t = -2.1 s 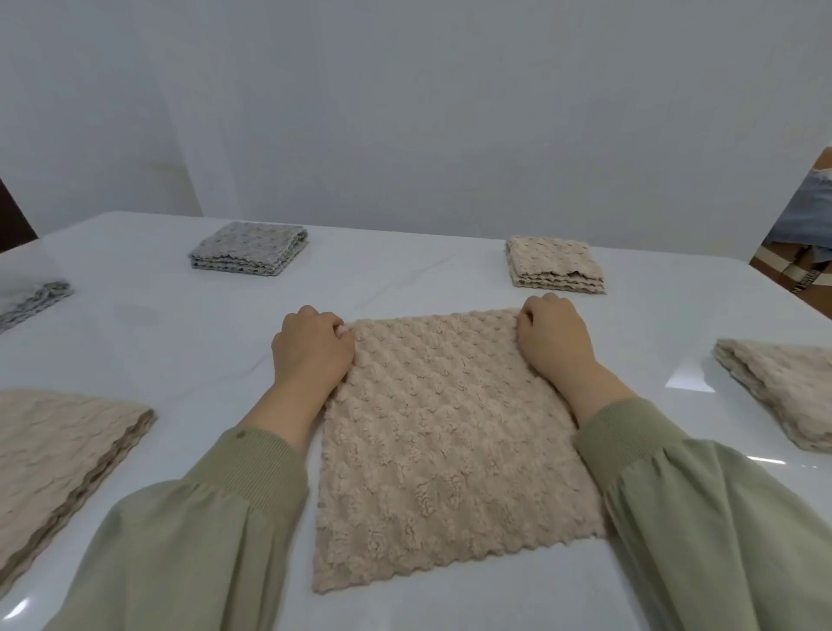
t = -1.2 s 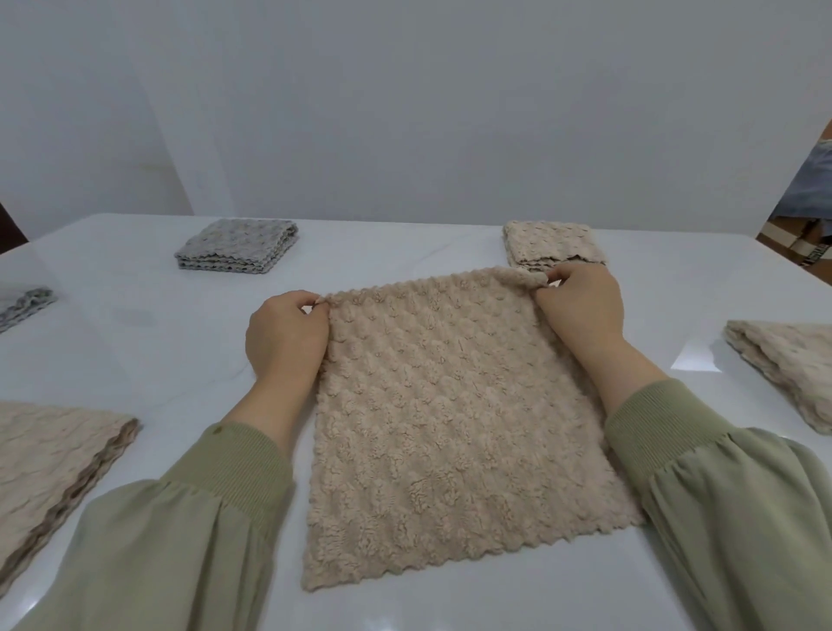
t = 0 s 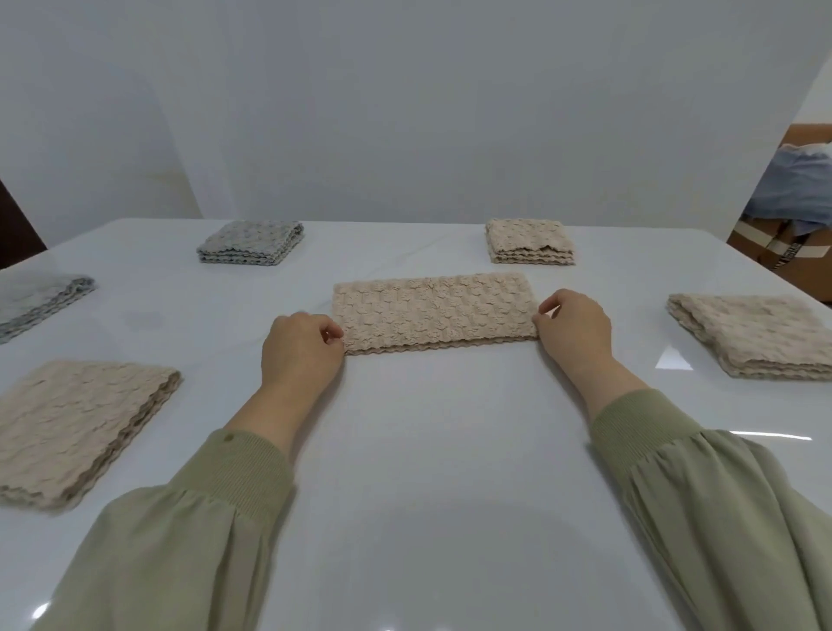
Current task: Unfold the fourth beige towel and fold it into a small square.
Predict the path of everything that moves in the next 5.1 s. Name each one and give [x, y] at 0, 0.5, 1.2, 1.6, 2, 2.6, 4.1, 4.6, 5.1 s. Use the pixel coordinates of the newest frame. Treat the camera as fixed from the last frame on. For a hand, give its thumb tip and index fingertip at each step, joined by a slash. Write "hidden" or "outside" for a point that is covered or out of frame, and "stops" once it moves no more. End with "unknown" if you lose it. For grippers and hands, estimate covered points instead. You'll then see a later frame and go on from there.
beige textured towel: [435, 312] [432, 320] [446, 375] [452, 375] [458, 372] [472, 373] [467, 417] stops
left hand: [333, 334]/[340, 331] [373, 351]/[386, 349] [413, 360]/[392, 327] [435, 366]/[424, 318] [458, 398]/[453, 344] [455, 340]/[455, 297] [445, 356]/[432, 314] [437, 327]/[431, 324] [420, 320]/[410, 307]
right hand: [541, 311]/[543, 310] [491, 335]/[488, 337] [465, 344]/[465, 320] [534, 313]/[529, 329] [525, 324]/[533, 310] [481, 321]/[477, 299] [497, 313]/[500, 298] [487, 296]/[497, 306] [480, 319]/[491, 309]

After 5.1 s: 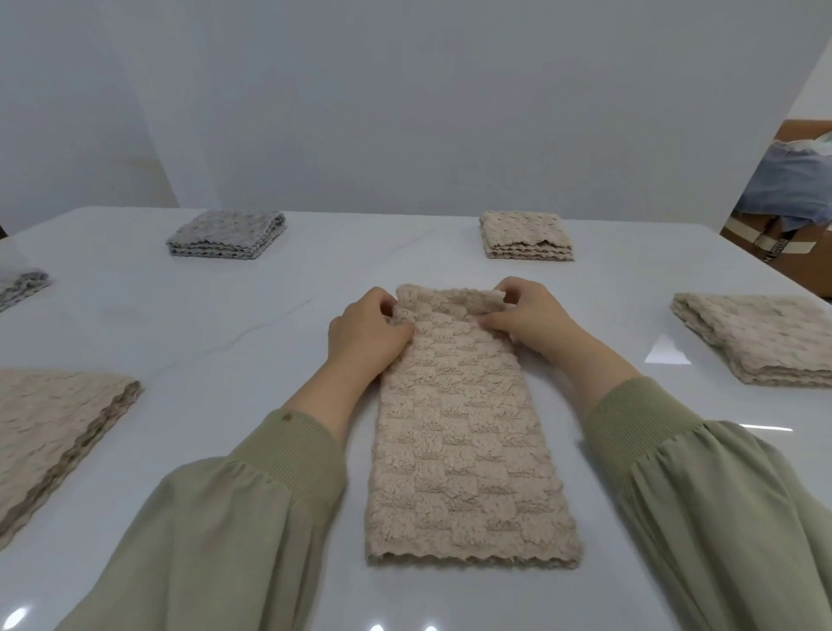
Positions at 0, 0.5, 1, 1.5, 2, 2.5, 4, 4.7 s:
beige textured towel: [464, 423] [459, 351] [465, 378] [466, 398] [465, 401] [474, 402] [451, 401] [459, 401]
left hand: [411, 321]/[399, 307] [398, 267]/[406, 261] [390, 341]/[414, 337] [420, 399]/[421, 374] [419, 431]/[426, 403] [445, 406]/[449, 353] [367, 340]/[397, 337] [421, 378]/[394, 334]
right hand: [475, 320]/[488, 309] [501, 251]/[512, 267] [507, 321]/[513, 337] [513, 385]/[529, 376] [509, 429]/[531, 421] [522, 465]/[518, 426] [452, 372]/[454, 335] [498, 363]/[504, 331]

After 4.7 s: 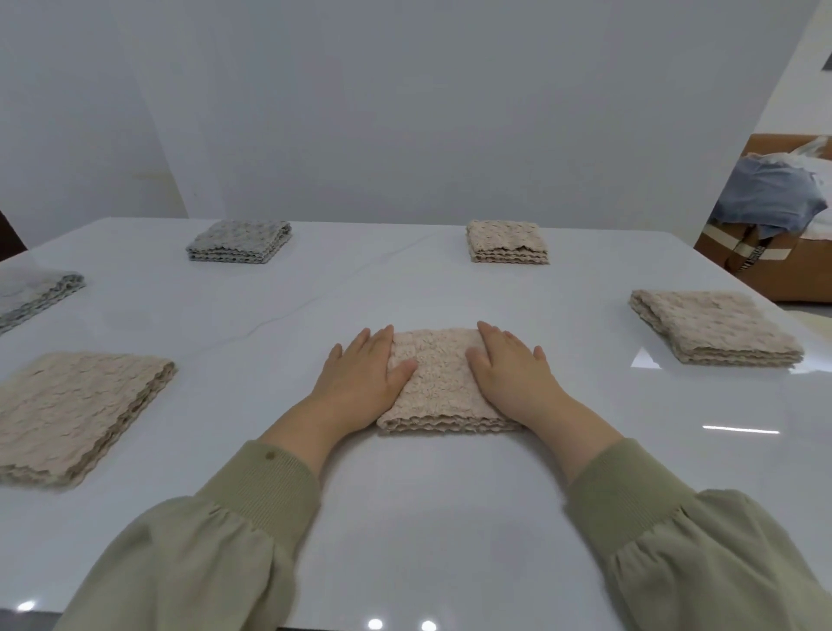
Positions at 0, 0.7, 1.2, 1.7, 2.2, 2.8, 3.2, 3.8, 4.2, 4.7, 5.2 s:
beige textured towel: [443, 379] [541, 411] [545, 420] [563, 437] [584, 436] [570, 429] [570, 427] [590, 442] [573, 431] [577, 440] [576, 440]
left hand: [411, 358]/[388, 324] [516, 382]/[488, 343] [527, 399]/[505, 350] [548, 401]/[540, 358] [521, 363]/[504, 333] [511, 361]/[491, 340] [501, 459]/[533, 439] [608, 480]/[662, 528] [646, 515]/[700, 532] [529, 385]/[508, 352] [528, 374]/[514, 333]
right hand: [475, 346]/[482, 321] [576, 382]/[577, 358] [566, 407]/[555, 361] [574, 401]/[556, 363] [645, 353]/[630, 333] [630, 359]/[610, 342] [639, 358]/[609, 350] [529, 372]/[539, 389] [584, 345]/[580, 369] [617, 383]/[602, 358] [585, 343]/[582, 320]

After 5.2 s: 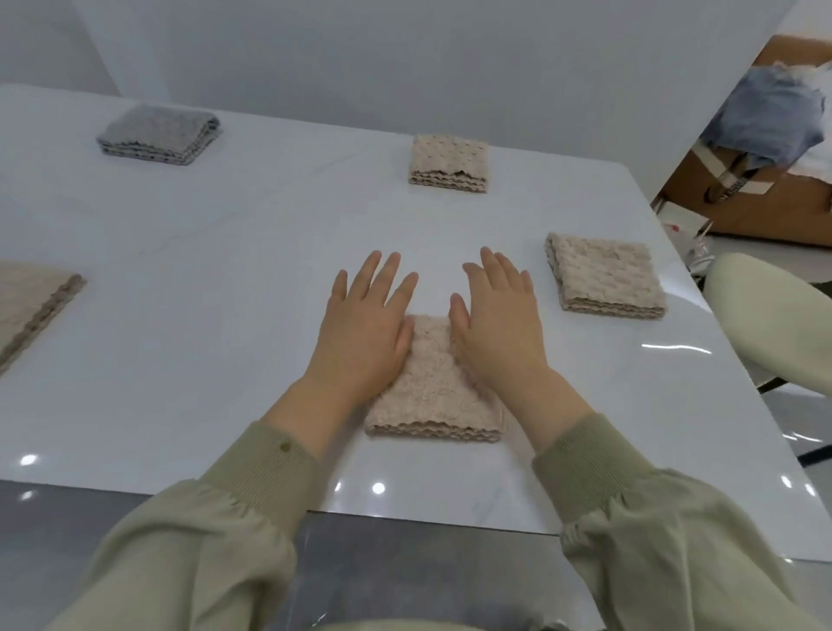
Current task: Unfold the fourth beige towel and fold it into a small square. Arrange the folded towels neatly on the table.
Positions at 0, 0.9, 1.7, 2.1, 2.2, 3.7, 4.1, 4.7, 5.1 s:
left hand: [405, 316]/[404, 276] [307, 325]/[290, 268] [19, 238]/[58, 208] outside outside outside outside outside outside
right hand: [460, 293]/[470, 268] [365, 281]/[377, 247] [112, 243]/[148, 214] [84, 275]/[125, 252] [52, 283]/[104, 259] [41, 251]/[60, 238] outside outside outside

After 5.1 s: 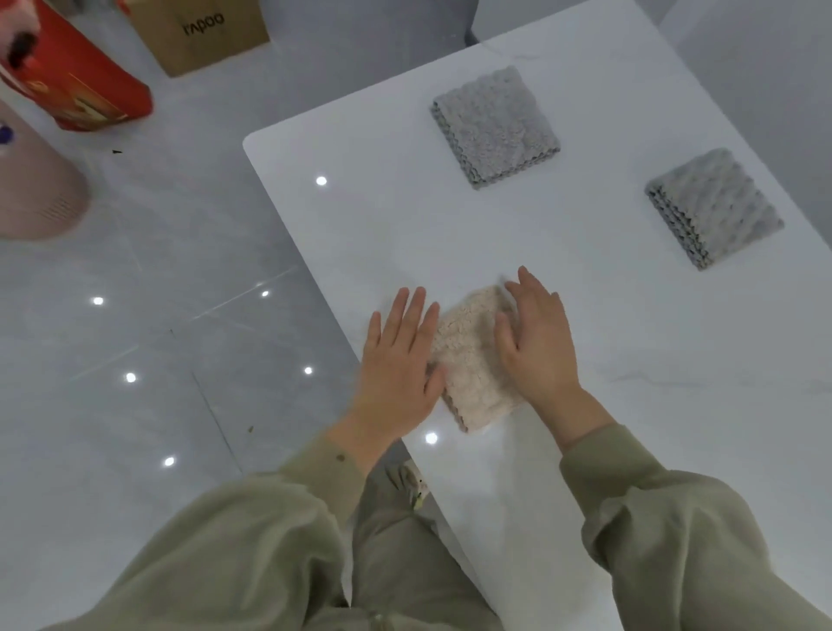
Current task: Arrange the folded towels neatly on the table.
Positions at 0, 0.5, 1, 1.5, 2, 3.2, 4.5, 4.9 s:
left hand: [440, 357]/[431, 304] [351, 233]/[372, 172] [365, 141]/[406, 97] [420, 104]/[473, 92] [471, 69]/[517, 82] [541, 84]/[564, 117] [504, 41]/[525, 48] [503, 49]/[521, 52]
right hand: [500, 309]/[506, 282] [383, 243]/[432, 225] [395, 182]/[443, 179] [424, 144]/[463, 178] [421, 121]/[433, 163] [484, 103]/[471, 157] [551, 108]/[558, 128] [543, 113]/[558, 139]

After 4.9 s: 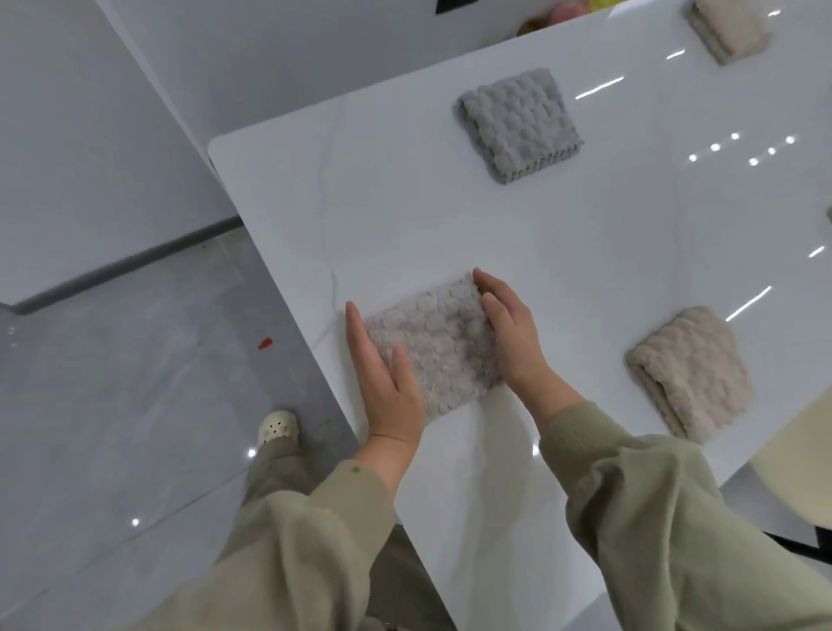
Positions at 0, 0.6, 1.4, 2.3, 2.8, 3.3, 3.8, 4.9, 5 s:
left hand: [397, 339]/[356, 305] [398, 338]/[357, 304] [277, 235]/[269, 156] outside [479, 20]/outside [572, 58]/[599, 83] [565, 78]/[585, 119] [619, 112]/[621, 144] [617, 139]/[606, 167]
right hand: [481, 296]/[472, 273] [461, 291]/[455, 265] [315, 236]/[356, 194] [324, 39]/[373, 33] [473, 60]/[518, 78] [509, 89]/[532, 114] [521, 97]/[514, 154] [495, 92]/[474, 134] [502, 76]/[471, 119]

